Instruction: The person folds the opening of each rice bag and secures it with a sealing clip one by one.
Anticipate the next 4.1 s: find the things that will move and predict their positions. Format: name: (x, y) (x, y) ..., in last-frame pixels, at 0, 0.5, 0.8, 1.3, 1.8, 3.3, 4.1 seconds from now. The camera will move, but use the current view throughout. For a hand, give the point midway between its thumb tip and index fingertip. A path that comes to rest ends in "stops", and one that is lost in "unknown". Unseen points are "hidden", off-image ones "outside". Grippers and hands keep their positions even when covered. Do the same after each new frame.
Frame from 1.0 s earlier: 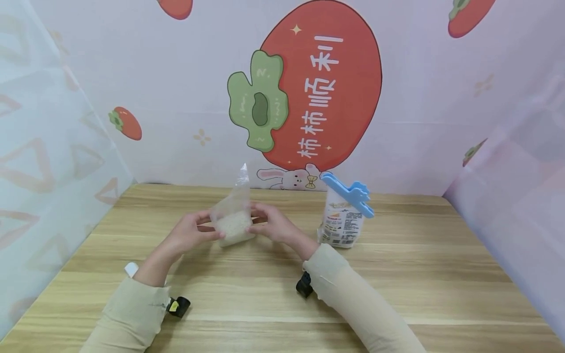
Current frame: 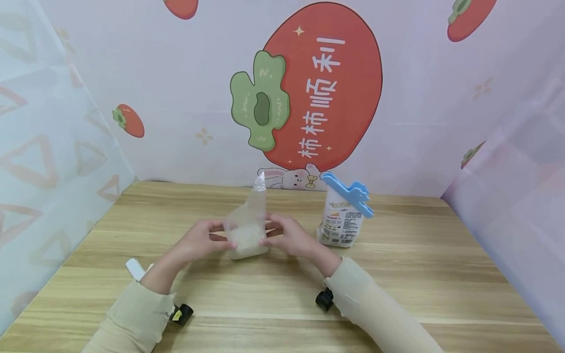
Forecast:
clear plastic bag of rice: (248, 233) (259, 244) (267, 251) (279, 258) (291, 266) (294, 270) (295, 268)
left hand: (236, 237) (247, 250) (255, 257) (267, 264) (279, 274) (277, 256) (277, 255)
right hand: (257, 230) (268, 242) (277, 249) (292, 259) (305, 268) (294, 243) (300, 231)

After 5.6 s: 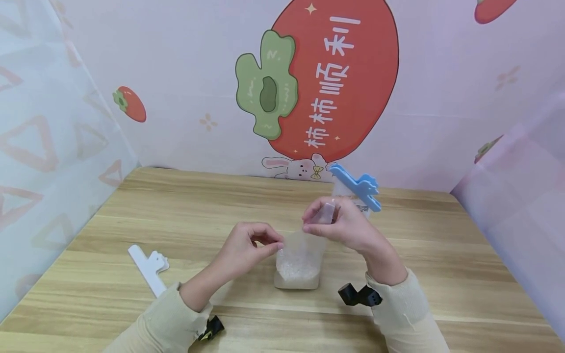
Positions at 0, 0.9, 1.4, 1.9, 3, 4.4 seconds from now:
right hand: (304, 226) (301, 228) (304, 231) (304, 232) (310, 227) (317, 220)

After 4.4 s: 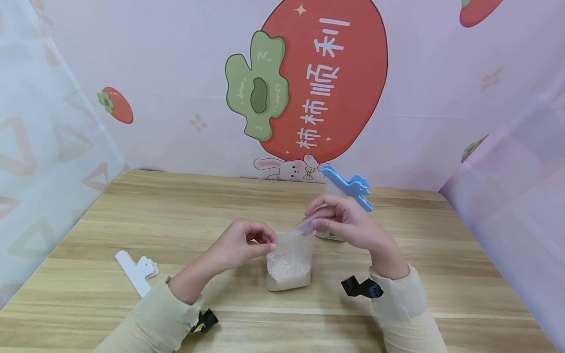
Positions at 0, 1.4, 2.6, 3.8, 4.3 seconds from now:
left hand: (276, 249) (304, 237) (299, 248) (277, 250) (252, 249)
right hand: (309, 221) (305, 230) (293, 243) stops

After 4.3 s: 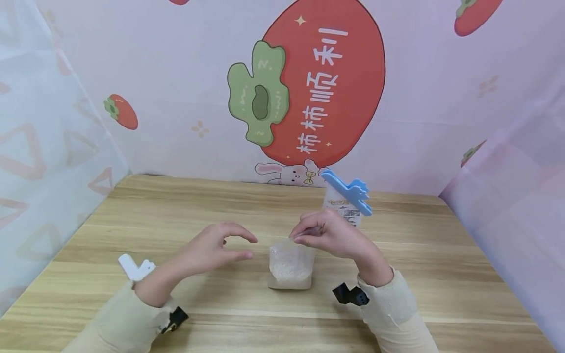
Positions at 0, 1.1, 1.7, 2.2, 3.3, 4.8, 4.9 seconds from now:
white sealing clip: (137, 271) (137, 271) (137, 271) (144, 284) (153, 281) (190, 255) (197, 252)
left hand: (254, 251) (173, 259) (159, 269) (149, 273) (150, 270) (189, 250) (195, 248)

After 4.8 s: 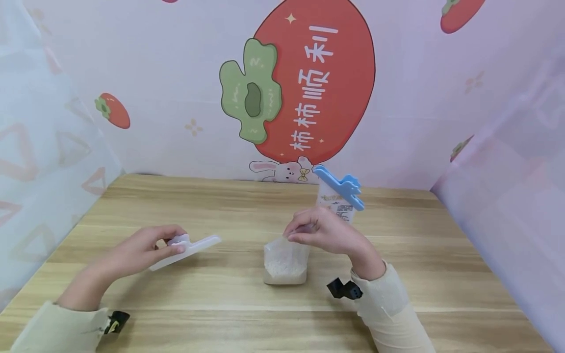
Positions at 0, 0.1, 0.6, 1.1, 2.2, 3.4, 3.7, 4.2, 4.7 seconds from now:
white sealing clip: (184, 250) (190, 246) (217, 243) (232, 247) (246, 256) (255, 253) (259, 252) (261, 251) (266, 249)
left hand: (184, 248) (190, 246) (215, 239) (233, 243) (245, 254) (253, 251) (259, 248) stops
right hand: (287, 242) (287, 242) (287, 243) (286, 243) (286, 243) (292, 238) (291, 239) (303, 239) (304, 240)

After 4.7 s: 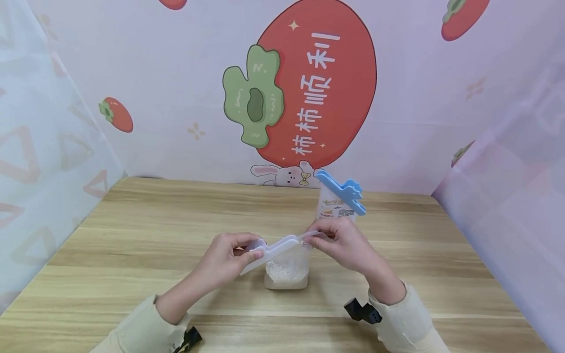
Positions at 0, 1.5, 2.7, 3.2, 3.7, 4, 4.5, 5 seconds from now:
white sealing clip: (267, 253) (269, 253) (279, 250) (280, 249) (282, 248) (281, 248) (287, 245) (294, 242)
left hand: (264, 250) (265, 252) (271, 248) (274, 250) (274, 248) (274, 248) (280, 246) (288, 243)
right hand: (305, 244) (301, 243) (308, 238) (312, 244) stops

